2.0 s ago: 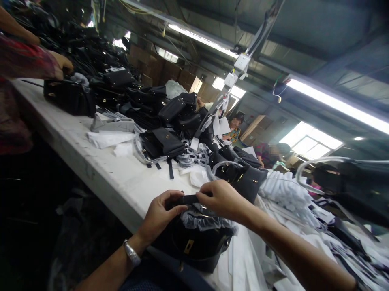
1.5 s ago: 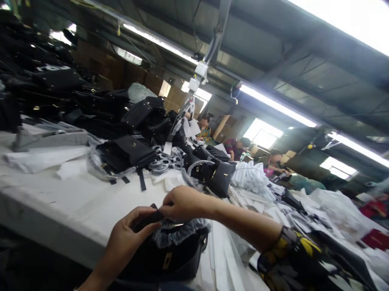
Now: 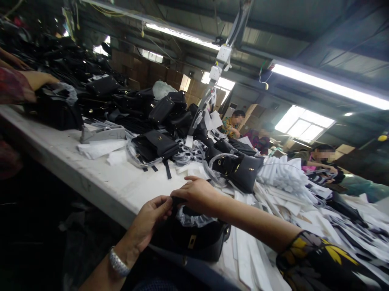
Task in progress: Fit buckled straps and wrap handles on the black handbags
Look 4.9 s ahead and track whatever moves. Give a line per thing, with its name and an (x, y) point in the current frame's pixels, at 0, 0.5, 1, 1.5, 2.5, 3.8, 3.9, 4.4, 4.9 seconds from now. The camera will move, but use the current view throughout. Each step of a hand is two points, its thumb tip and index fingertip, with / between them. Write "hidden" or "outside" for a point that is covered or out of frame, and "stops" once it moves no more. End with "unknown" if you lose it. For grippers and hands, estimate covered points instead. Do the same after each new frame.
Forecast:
black handbag with plastic-wrapped handle: (193, 237) (192, 228) (197, 233) (204, 233) (204, 228) (198, 211) (196, 211) (194, 211) (191, 211)
left hand: (174, 199)/(174, 204) (135, 209)/(132, 214) (185, 182)/(188, 175) (199, 188)/(199, 173) (192, 172)/(194, 173) (175, 205)/(175, 200) (175, 205)/(175, 202) (179, 201)/(179, 200) (178, 201)/(180, 200)
right hand: (179, 206)/(173, 198) (187, 191)/(178, 185) (188, 208)/(191, 168) (219, 171)/(208, 163) (233, 192)/(227, 192) (184, 209)/(185, 198) (185, 205)/(183, 200) (186, 206)/(183, 201) (182, 202)/(185, 208)

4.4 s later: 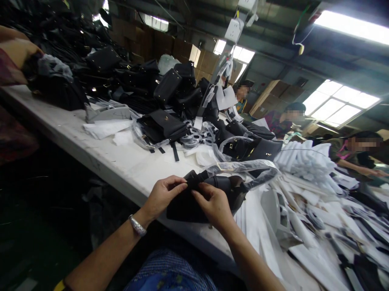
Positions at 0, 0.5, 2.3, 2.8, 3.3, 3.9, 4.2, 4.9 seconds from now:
black handbag with plastic-wrapped handle: (204, 196) (200, 196) (220, 195) (224, 196) (228, 197) (229, 198) stops
clear plastic strap sleeve: hidden hidden hidden hidden hidden hidden (183, 170) (190, 189)
left hand: (187, 185)/(187, 184) (186, 185)/(188, 184) (212, 206)/(208, 198) (185, 157)/(186, 158) (190, 160)/(191, 157) (192, 163)/(193, 159) (190, 168)/(188, 166) (205, 177)/(200, 175)
right hand: (194, 190)/(191, 186) (190, 187)/(193, 192) (239, 189)/(229, 185) unknown

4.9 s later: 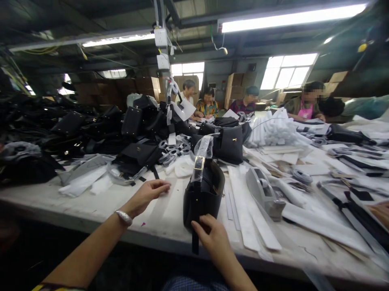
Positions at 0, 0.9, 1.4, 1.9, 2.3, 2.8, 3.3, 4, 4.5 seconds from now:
black handbag with plastic-wrapped handle: (204, 196) (201, 194) (202, 194) (203, 192) (202, 190) (198, 190) (200, 191) (202, 192) (203, 197)
clear plastic strap sleeve: (161, 204) (146, 278) (151, 271) (189, 239) (192, 227) (191, 212) (190, 217) stops
left hand: (170, 187)/(170, 187) (166, 258)/(164, 256) (169, 246)/(171, 248) (189, 217)/(193, 215) (190, 209)/(192, 207) (187, 220)/(191, 214) (186, 228)/(195, 219) (193, 224)/(194, 225) (193, 225)/(189, 224)
right hand: (194, 222)/(198, 231) (191, 217)/(187, 216) (188, 222)/(184, 222) (200, 218)/(196, 219) (195, 206)/(194, 215) (193, 201)/(195, 218) (192, 208)/(193, 223) (196, 211)/(197, 227) (269, 187)/(269, 194)

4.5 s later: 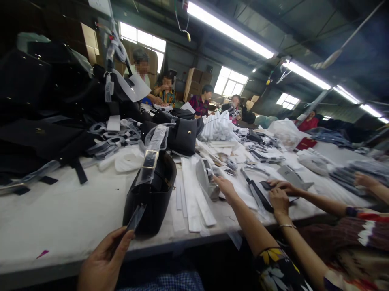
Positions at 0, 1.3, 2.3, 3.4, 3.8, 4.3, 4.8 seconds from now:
black handbag with plastic-wrapped handle: (151, 194) (147, 190) (146, 191) (140, 191) (143, 191) (132, 198) (127, 186)
clear plastic strap sleeve: (135, 220) (131, 230) (134, 229) (129, 228) (136, 222) (134, 243) hidden
left hand: (134, 232)/(129, 230) (132, 234)/(134, 229) (134, 238)/(134, 254) (128, 237)/(132, 250) (132, 238)/(140, 246) (131, 232)/(141, 238) (109, 209)/(103, 193)
right hand: (213, 175)/(212, 181) (131, 220)/(137, 236) (136, 226)/(132, 229) (123, 232)/(121, 233) (131, 229)/(135, 235) (146, 107)/(149, 123) (130, 108)/(144, 116)

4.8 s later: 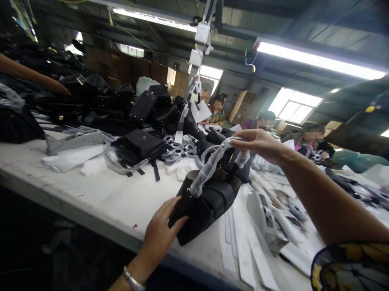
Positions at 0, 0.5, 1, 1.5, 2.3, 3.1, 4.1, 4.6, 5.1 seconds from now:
clear plastic strap sleeve: hidden hidden (145, 187) (158, 213) (167, 227) (144, 271) (174, 257) (181, 238) (183, 226)
left hand: (182, 214)/(180, 199) (187, 233)/(189, 234) (150, 178)/(148, 178) (159, 198)/(161, 194) (174, 222)/(176, 222) (150, 265)/(147, 273) (190, 227)/(192, 234) (192, 213)/(193, 215) (186, 219)/(186, 220)
right hand: (229, 143)/(230, 148) (195, 231)/(187, 234) (187, 226)/(178, 233) (188, 231)/(180, 231) (186, 233)/(177, 234) (190, 223)/(185, 221) (196, 230)/(188, 247) (194, 217)/(188, 228) (194, 212)/(188, 224)

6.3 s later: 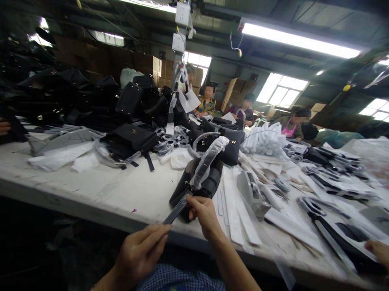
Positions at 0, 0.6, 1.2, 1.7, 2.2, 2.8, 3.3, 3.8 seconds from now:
clear plastic strap sleeve: (175, 213) (182, 202) (181, 202) (183, 201) (182, 206) (181, 212) (182, 211) (177, 216)
left hand: (163, 233)/(171, 224) (186, 208)/(177, 206) (183, 209)/(175, 206) (185, 209)/(178, 206) (183, 209)/(181, 207) (183, 210)/(181, 221) (184, 212)/(183, 223) (182, 210)/(184, 217)
right hand: (189, 194)/(184, 206) (247, 190)/(241, 191) (276, 196)/(269, 199) (249, 212)/(247, 217) (185, 199)/(185, 212) (185, 207)/(181, 208) (181, 205)/(177, 208) (180, 204)/(173, 203)

